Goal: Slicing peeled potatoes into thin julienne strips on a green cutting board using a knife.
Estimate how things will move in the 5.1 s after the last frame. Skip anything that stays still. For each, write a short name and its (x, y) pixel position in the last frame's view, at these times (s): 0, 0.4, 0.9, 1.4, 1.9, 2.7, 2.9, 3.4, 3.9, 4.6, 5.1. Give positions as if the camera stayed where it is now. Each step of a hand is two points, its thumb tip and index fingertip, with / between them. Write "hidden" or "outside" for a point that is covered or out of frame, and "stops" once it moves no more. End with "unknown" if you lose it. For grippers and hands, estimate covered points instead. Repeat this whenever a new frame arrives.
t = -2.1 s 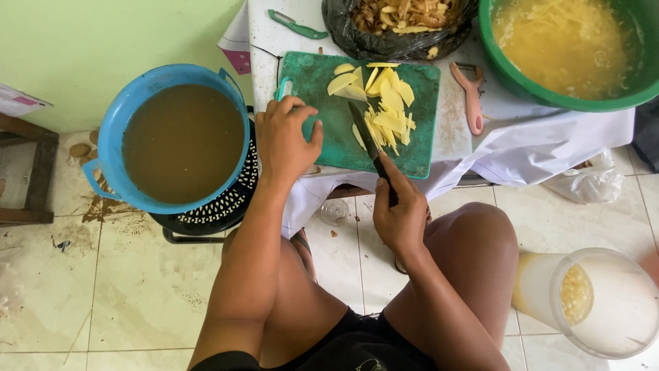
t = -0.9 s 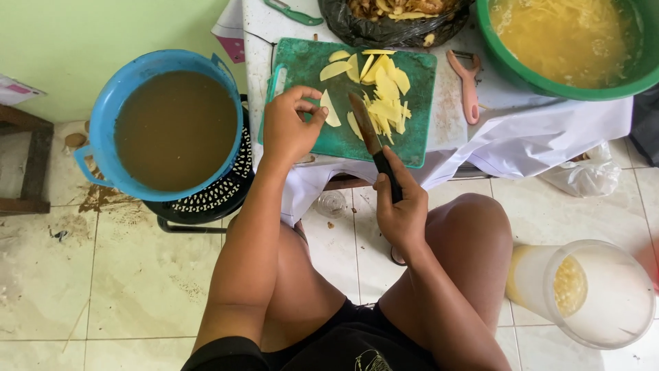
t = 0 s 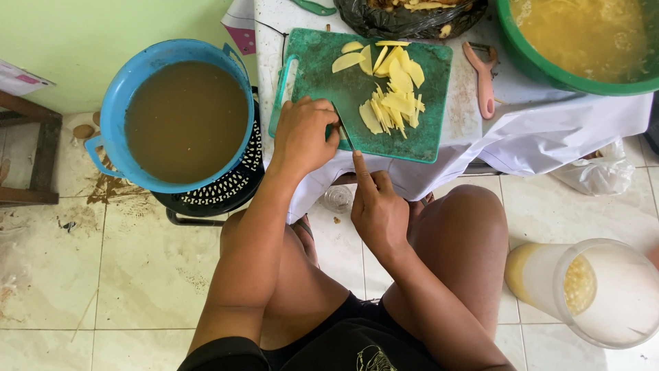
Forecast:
black-handled kitchen knife: (350, 144) (349, 144) (357, 130) (344, 139) (342, 131) (343, 137) (341, 133) (344, 138) (340, 136) (335, 148) (381, 132)
left hand: (332, 132)/(337, 127) (333, 131)/(336, 128) (332, 130)/(335, 130) (332, 132)/(333, 130) (331, 132)/(332, 130) (329, 134)/(332, 133) (330, 135)/(331, 133) (325, 136)/(325, 136) (327, 135)/(329, 133) (290, 110)/(294, 106) (315, 117)/(319, 113)
right hand: (367, 184)/(354, 154) (362, 184)/(350, 150) (372, 172)/(361, 138) (364, 179)/(349, 148) (363, 167)/(347, 137) (362, 174)/(347, 144) (360, 167)/(345, 139) (363, 173)/(348, 146) (358, 170)/(343, 142) (358, 181)/(339, 159) (398, 165)/(383, 141)

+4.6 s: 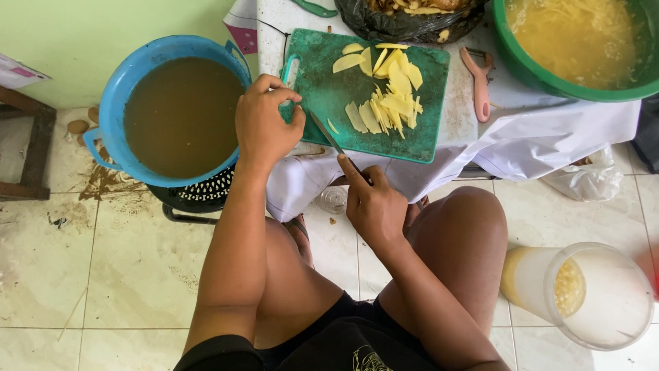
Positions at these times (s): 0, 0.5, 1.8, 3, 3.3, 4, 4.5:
black-handled kitchen knife: (337, 147) (382, 132) (477, 139) (421, 144) (425, 145) (430, 145) (393, 161)
thin potato slice: hidden hidden hidden (385, 86) (384, 87) (380, 84) (344, 123)
left hand: (294, 108)/(298, 104) (318, 116)/(322, 112) (395, 77)/(392, 67) (368, 79)/(382, 72) (370, 78)/(382, 72) (364, 74)/(373, 69) (339, 112)/(357, 93)
right hand: (359, 180)/(341, 158) (398, 165)/(384, 141) (475, 175)/(488, 146) (429, 175)/(435, 147) (433, 176)/(439, 147) (436, 176)/(442, 148) (406, 187)/(402, 161)

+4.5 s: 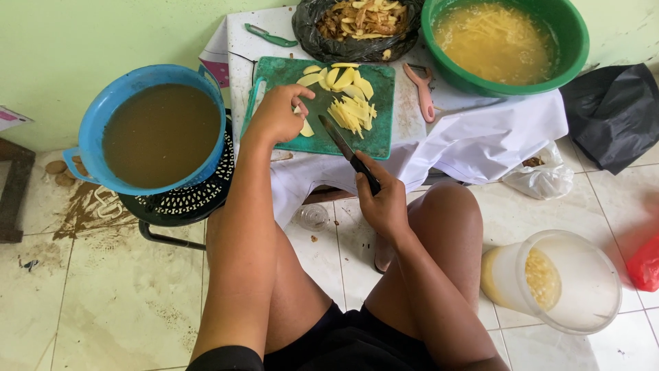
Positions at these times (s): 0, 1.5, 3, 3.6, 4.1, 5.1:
black-handled kitchen knife: (348, 153) (321, 141) (324, 133) (315, 140) (314, 130) (314, 144)
left hand: (299, 116)/(313, 100) (300, 133)/(306, 131) (295, 133)/(305, 138) (293, 129)/(301, 138) (294, 130)/(303, 138) (300, 131)/(303, 139)
right hand: (363, 175)/(355, 151) (328, 174)/(326, 147) (330, 171)/(329, 140) (323, 177)/(320, 145) (324, 170)/(319, 137) (320, 181)/(317, 149)

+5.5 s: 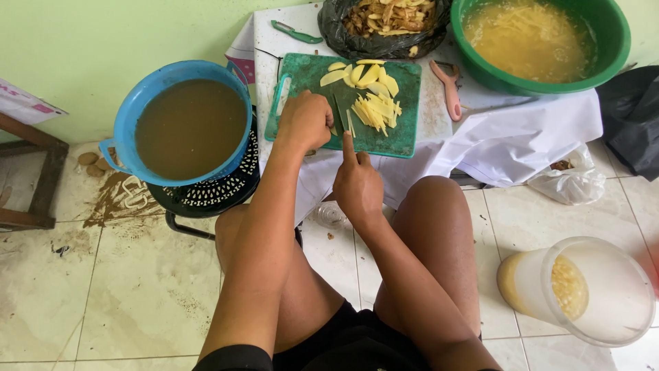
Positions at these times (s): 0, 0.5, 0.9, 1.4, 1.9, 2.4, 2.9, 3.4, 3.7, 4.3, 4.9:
black-handled kitchen knife: (344, 128) (338, 137) (337, 137) (344, 128) (335, 137) (334, 133) (353, 127) (353, 131) (361, 131) (433, 120) (436, 120)
left hand: (326, 126)/(330, 134) (321, 129)/(326, 137) (323, 126)/(326, 134) (324, 126)/(326, 135) (316, 125)/(317, 136) (315, 126)/(317, 137) (322, 126)/(328, 126) (314, 124)/(323, 119) (319, 123)/(326, 117) (383, 79)/(380, 74) (372, 74)/(381, 76)
right hand: (348, 169)/(348, 135) (341, 176)/(341, 144) (340, 177)/(340, 144) (347, 165)/(349, 134) (340, 175)/(339, 143) (339, 171)/(339, 138) (360, 161)/(358, 133) (362, 162)/(356, 136) (371, 159)/(366, 132) (434, 150)/(444, 123) (439, 149)/(447, 122)

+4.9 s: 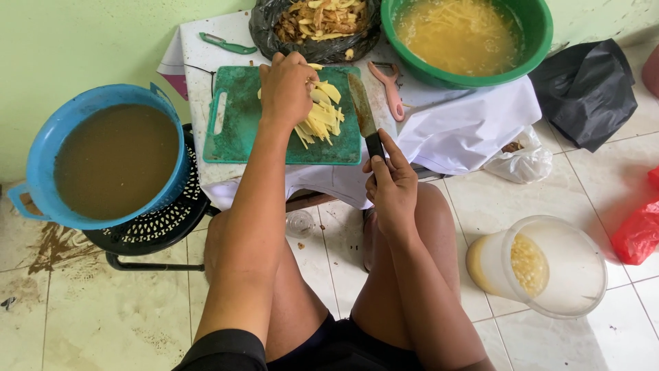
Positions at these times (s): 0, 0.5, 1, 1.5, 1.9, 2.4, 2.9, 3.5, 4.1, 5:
black-handled kitchen knife: (370, 129) (312, 158) (290, 166) (284, 164) (283, 163) (281, 158) (281, 149) (278, 157) (286, 148) (276, 155)
thin potato slice: (312, 85) (266, 144) (268, 135) hidden hidden hidden hidden hidden hidden hidden
left hand: (307, 84)/(316, 84) (255, 136)/(271, 128) (259, 129)/(267, 118) (258, 139)/(265, 141) (260, 138)/(263, 145) (256, 136)/(258, 149) (257, 136)/(256, 149) (256, 136)/(256, 150) stops
right hand: (375, 158)/(382, 129) (331, 182)/(324, 157) (306, 191)/(297, 166) (299, 195)/(289, 168) (298, 192)/(286, 165) (298, 189)/(285, 161) (295, 183)/(286, 153) (295, 188)/(283, 159) (302, 180)/(292, 153) (293, 190)/(280, 158)

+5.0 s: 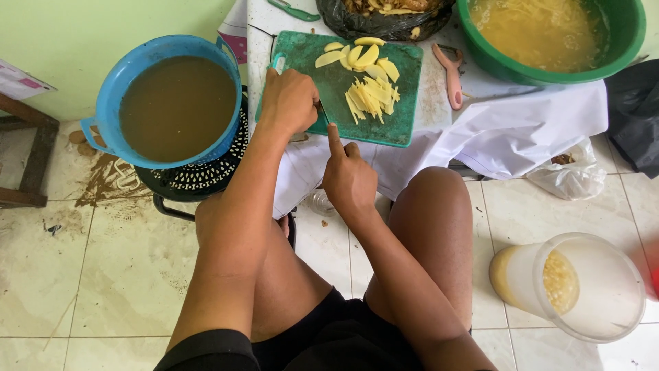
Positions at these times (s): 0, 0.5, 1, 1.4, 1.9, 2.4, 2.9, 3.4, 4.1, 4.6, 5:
black-handled kitchen knife: (328, 122) (330, 117) (327, 119) (333, 112) (325, 119) (324, 116) (338, 112) (344, 113) (365, 107) (363, 113) (366, 116)
left hand: (306, 100)/(308, 115) (306, 99)/(305, 116) (303, 102)/(310, 114) (303, 103)/(312, 116) (294, 102)/(304, 117) (296, 105)/(309, 111) (302, 101)/(310, 110) (288, 97)/(299, 97) (332, 105)/(350, 90) (345, 103)/(359, 97) (347, 101)/(361, 96)
right hand: (338, 159)/(332, 125) (339, 153)/(334, 122) (338, 158)/(331, 126) (341, 148)/(338, 118) (336, 155)/(331, 125) (336, 155)/(329, 123) (346, 147)/(342, 117) (356, 145)/(348, 119) (378, 142)/(365, 116) (379, 147)/(366, 119) (376, 152)/(363, 123)

